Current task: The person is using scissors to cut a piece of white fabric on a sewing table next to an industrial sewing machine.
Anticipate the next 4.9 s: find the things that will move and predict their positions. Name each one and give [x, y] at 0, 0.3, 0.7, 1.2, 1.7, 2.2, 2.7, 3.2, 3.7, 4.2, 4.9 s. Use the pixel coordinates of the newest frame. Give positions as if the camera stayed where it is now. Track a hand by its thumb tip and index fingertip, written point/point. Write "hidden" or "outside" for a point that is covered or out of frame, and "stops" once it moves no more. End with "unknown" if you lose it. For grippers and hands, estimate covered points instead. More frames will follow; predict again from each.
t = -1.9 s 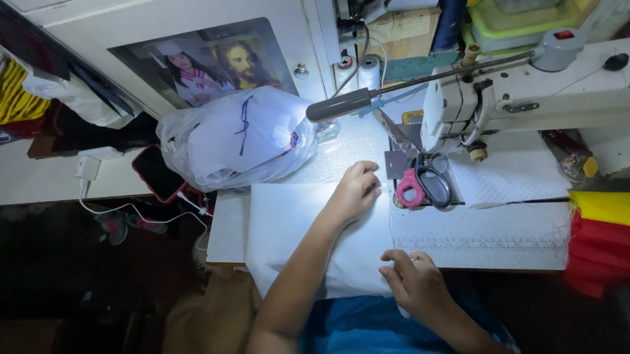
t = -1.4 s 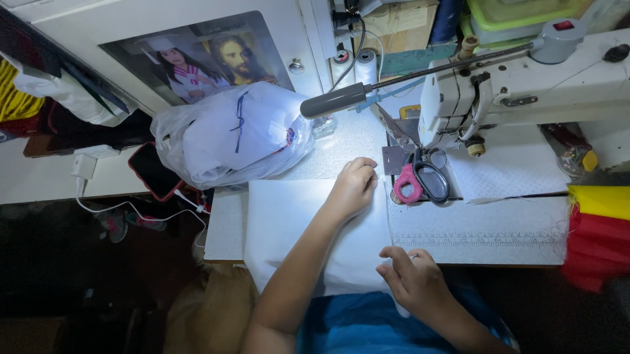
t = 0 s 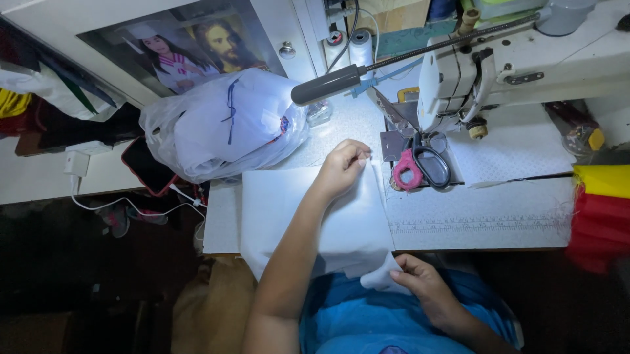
large white fabric: [315, 222] [315, 223] [313, 225] [313, 227] [316, 228] [315, 230] [309, 227] [315, 229] [314, 229] [309, 228] [295, 224]
white textured pattern sheet: [512, 148] [512, 148] [512, 148] [512, 148] [512, 148] [512, 148] [512, 148] [512, 148] [508, 148] [490, 159] [342, 213]
left hand: [362, 159]/[366, 163] [360, 159]/[361, 162] [365, 163]/[363, 168] [362, 161]/[364, 164] [366, 159]/[363, 162] [379, 197]/[369, 169] [336, 189]/[342, 169] [330, 212]/[313, 182] [330, 212]/[313, 182] [328, 212]/[312, 180] [313, 204]/[315, 188]
right hand: [390, 273]/[387, 273] [383, 271]/[370, 269] [385, 273]/[376, 278] [386, 273]/[377, 270] [389, 272]/[381, 270] [416, 260]/[417, 249] [331, 224]/[341, 182] [350, 214]/[348, 187] [484, 181]/[483, 164] [533, 162]/[526, 165] [312, 247]/[316, 244]

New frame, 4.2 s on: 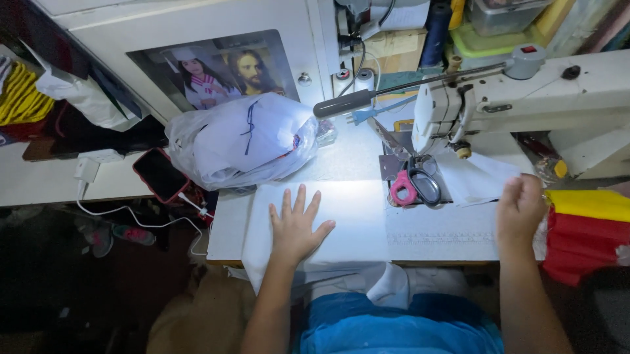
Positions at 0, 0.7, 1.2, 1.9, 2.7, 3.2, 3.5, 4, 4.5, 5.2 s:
large white fabric: [315, 234] [302, 231] stops
white textured pattern sheet: [477, 177] [349, 217] [343, 215] [345, 218] stops
left hand: [333, 221]/[318, 192] [320, 212]/[320, 200] [314, 205]/[312, 212] [312, 206]/[312, 207] [321, 209]/[312, 203] [329, 209]/[313, 202] [329, 208]/[313, 203] [322, 204]/[314, 210] [321, 205]/[312, 207] [315, 202]/[306, 200]
right hand: [514, 180]/[508, 184] [320, 249]/[322, 247] [336, 263]/[341, 242] [382, 189]/[380, 184] [379, 182]/[383, 185] [379, 180]/[383, 181] [383, 184]/[384, 185] [380, 178]/[385, 180] [379, 177]/[385, 178] [380, 175]/[381, 175]

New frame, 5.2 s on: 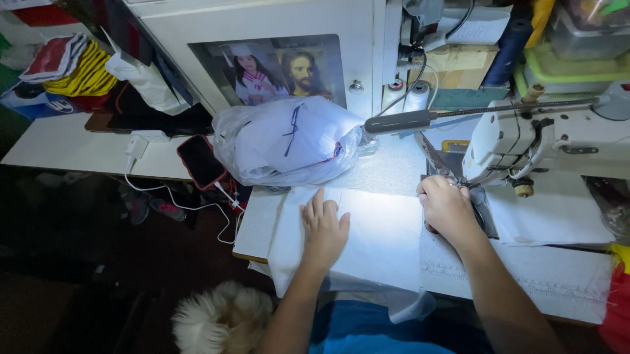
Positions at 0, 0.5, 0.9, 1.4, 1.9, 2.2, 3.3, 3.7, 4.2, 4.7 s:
large white fabric: [325, 246] [325, 246] [325, 246] [325, 246] [326, 244] [326, 243] [315, 239] stops
white textured pattern sheet: [378, 240] [377, 237] [376, 236] [378, 238] [378, 235] stops
scissors with pink and black handles: [447, 174] [447, 174] [447, 174] [447, 174] [447, 174] [447, 174] [453, 191] [459, 211] [471, 221] [501, 268]
left hand: [347, 214]/[338, 211] [348, 213]/[338, 213] [344, 212]/[338, 217] [345, 212]/[339, 215] [347, 210]/[339, 213] [347, 208]/[338, 205] [369, 252]/[371, 229] [372, 247]/[380, 226] [380, 238]/[381, 218] [387, 206]/[382, 204]
right hand: [419, 196]/[421, 196] [420, 198]/[423, 201] [419, 199]/[423, 201] [419, 197]/[424, 201] [378, 219]/[382, 199] [353, 246]/[358, 208] [454, 218]/[462, 217] [463, 244]/[474, 238] [491, 269]/[500, 261] [523, 329]/[532, 314]

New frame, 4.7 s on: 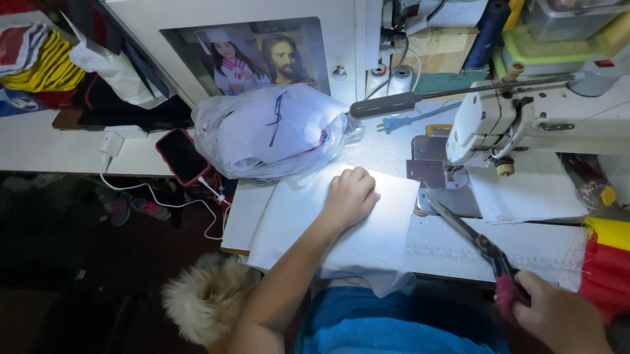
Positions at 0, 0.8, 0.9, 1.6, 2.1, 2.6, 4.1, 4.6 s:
scissors with pink and black handles: [484, 246] [482, 259] [482, 258] [486, 258] [487, 258] [488, 256] [481, 291] [481, 274]
left hand: [374, 194]/[369, 192] [382, 178]/[385, 177] [382, 178]/[385, 178] [378, 175]/[384, 179] [377, 174]/[382, 178] [373, 182]/[381, 182] [400, 235]/[403, 190] [394, 243]/[401, 198]
right hand: [506, 304]/[514, 289] [497, 323]/[498, 310] [496, 323]/[497, 309] [490, 322]/[493, 309] [492, 319]/[492, 309] [497, 318]/[499, 308] [513, 326]/[526, 325] [508, 325]/[521, 311]

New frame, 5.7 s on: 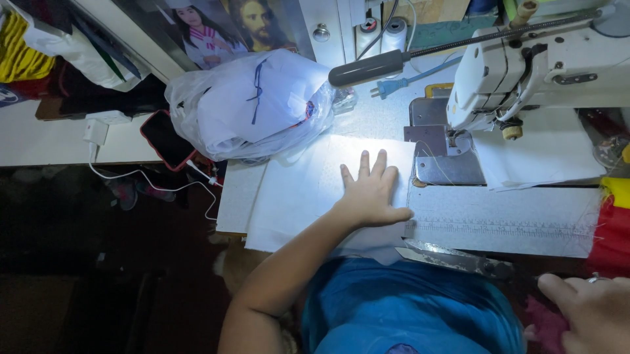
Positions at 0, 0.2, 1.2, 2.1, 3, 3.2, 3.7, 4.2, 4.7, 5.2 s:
scissors with pink and black handles: [494, 268] [497, 272] [509, 262] [492, 262] [467, 249] [467, 248] [466, 248] [446, 243] [442, 241] [440, 244]
left hand: [415, 217]/[393, 182] [424, 225]/[397, 179] [394, 203]/[398, 173] [389, 197]/[401, 172] [385, 196]/[397, 173] [385, 196]/[397, 173] [386, 197]/[398, 173] [386, 195]/[398, 173] [386, 205]/[398, 173] [386, 213]/[397, 174]
right hand: [532, 324]/[546, 288] [526, 333]/[550, 301] [527, 302]/[543, 273] [519, 292]/[534, 292] [496, 282]/[516, 277] [495, 280]/[514, 278] [495, 280]/[513, 276] [474, 271]/[487, 270] [469, 267]/[484, 268] [466, 266]/[479, 274]

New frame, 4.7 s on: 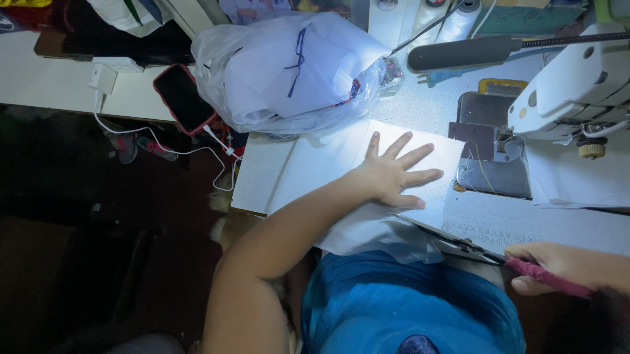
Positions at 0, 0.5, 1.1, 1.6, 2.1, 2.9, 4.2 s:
scissors with pink and black handles: [474, 249] [473, 252] [472, 260] [473, 260] [473, 261] [453, 255] [427, 247]
right hand: [504, 282]/[516, 283] [502, 281]/[510, 289] [502, 292]/[505, 299] [499, 295]/[508, 299] [499, 299]/[513, 301] [481, 285]/[494, 289] [449, 278]/[463, 275]

